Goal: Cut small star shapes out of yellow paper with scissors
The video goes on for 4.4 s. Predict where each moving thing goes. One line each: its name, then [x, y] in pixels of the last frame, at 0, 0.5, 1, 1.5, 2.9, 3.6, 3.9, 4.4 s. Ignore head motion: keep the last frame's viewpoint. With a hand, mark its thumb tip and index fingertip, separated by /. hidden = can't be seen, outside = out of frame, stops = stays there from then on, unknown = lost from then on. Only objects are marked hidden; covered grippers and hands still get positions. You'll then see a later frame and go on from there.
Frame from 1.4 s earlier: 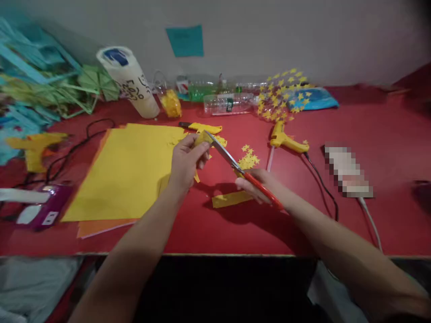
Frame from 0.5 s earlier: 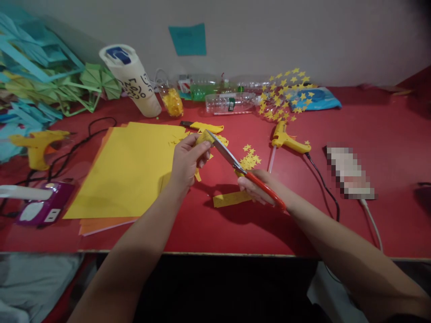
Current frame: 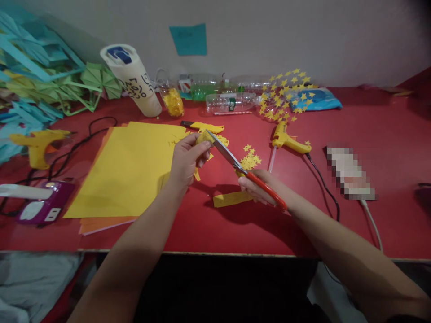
yellow paper strip with star outlines: [201, 149] [200, 148] [201, 148] [200, 149] [200, 149] [200, 149] [200, 149] [202, 162]

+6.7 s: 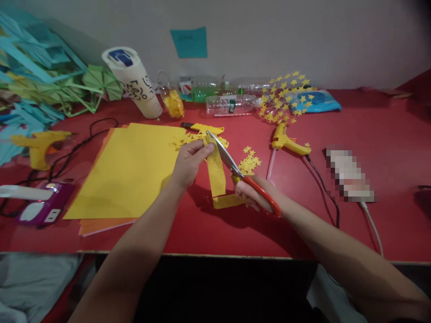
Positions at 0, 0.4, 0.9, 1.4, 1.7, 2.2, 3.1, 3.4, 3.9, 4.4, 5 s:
red-handled scissors: [240, 175] [240, 174] [241, 173] [243, 171] [245, 170] [247, 163] [253, 158] [251, 154] [266, 150] [256, 159] [243, 172]
yellow paper strip with star outlines: [215, 168] [216, 168] [214, 168] [208, 169] [201, 168] [211, 150] [216, 147] [236, 177] [221, 161] [216, 157] [169, 136]
left hand: [215, 145]/[203, 160] [214, 145]/[203, 160] [214, 146]/[201, 159] [213, 145]/[206, 158] [211, 146]/[210, 151] [211, 142]/[219, 150] [214, 151]/[211, 157] [236, 179]/[233, 181] [245, 182]/[238, 187] [239, 171]/[236, 181] [200, 135]/[204, 142]
right hand: [228, 185]/[239, 196] [230, 182]/[242, 194] [229, 182]/[243, 192] [229, 181]/[247, 190] [232, 179]/[252, 188] [243, 167]/[249, 187] [239, 168]/[254, 178] [240, 174]/[248, 176] [244, 165]/[251, 168] [238, 172]/[249, 176] [229, 183]/[246, 190]

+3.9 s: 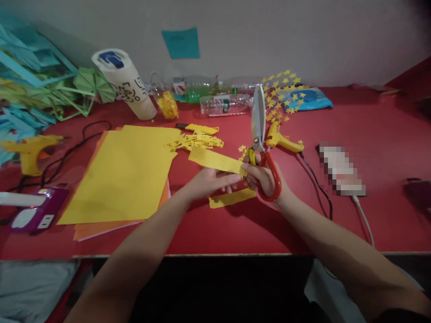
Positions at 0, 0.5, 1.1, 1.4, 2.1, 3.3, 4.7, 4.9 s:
red-handled scissors: [259, 148] [251, 157] [238, 171] [236, 172] [237, 171] [237, 171] [236, 171] [234, 174]
yellow paper strip with star outlines: [216, 161] [211, 156] [163, 137] [159, 135] [164, 135] [163, 131] [164, 137] [169, 147]
left hand: [240, 180]/[234, 185] [234, 170]/[231, 180] [194, 136]/[199, 142] [194, 136]/[198, 145] [199, 139]/[202, 148] stops
right hand: [238, 164]/[246, 167] [233, 171]/[244, 175] [225, 182]/[241, 188] [223, 185]/[240, 190] [224, 183]/[238, 191] [222, 183]/[242, 191] [224, 181]/[240, 190] [223, 183]/[238, 194]

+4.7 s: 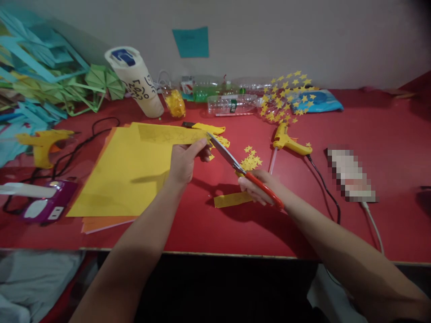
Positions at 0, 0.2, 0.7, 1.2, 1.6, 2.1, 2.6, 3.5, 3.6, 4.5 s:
yellow paper strip with star outlines: [172, 135] [176, 145] [179, 155] [178, 157] [178, 157] [179, 155] [179, 110] [192, 100] [192, 99] [195, 101]
left hand: [206, 138]/[208, 147] [207, 138]/[209, 149] [208, 140]/[211, 155] [208, 141]/[210, 157] [209, 141]/[211, 157] [208, 141]/[211, 156] [199, 135]/[198, 145] stops
right hand: [230, 181]/[246, 191] [230, 183]/[243, 194] [228, 186]/[238, 197] [229, 184]/[240, 197] [228, 184]/[241, 196] [227, 184]/[243, 194] stops

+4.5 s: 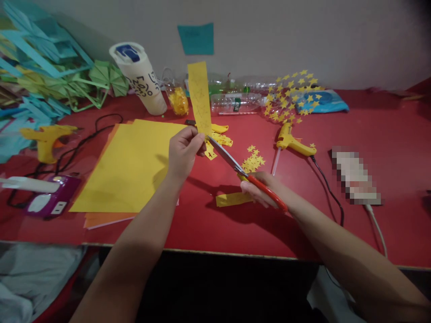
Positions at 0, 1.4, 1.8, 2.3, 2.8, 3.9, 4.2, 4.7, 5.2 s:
yellow paper strip with star outlines: [200, 99] [204, 100] [197, 98] [173, 119] [179, 119] [180, 119] [180, 116] [211, 95] [231, 109]
left hand: [202, 135]/[200, 146] [202, 137]/[199, 147] [203, 136]/[200, 145] [210, 138]/[209, 148] [211, 141]/[212, 151] [211, 139]/[211, 150] [210, 140]/[211, 148] [203, 134]/[201, 140] [207, 136]/[206, 142]

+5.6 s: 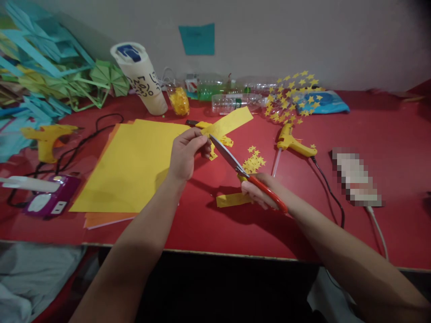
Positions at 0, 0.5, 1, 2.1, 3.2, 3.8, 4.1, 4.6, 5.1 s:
yellow paper strip with star outlines: [228, 123] [233, 128] [227, 133] [225, 134] [220, 127] stops

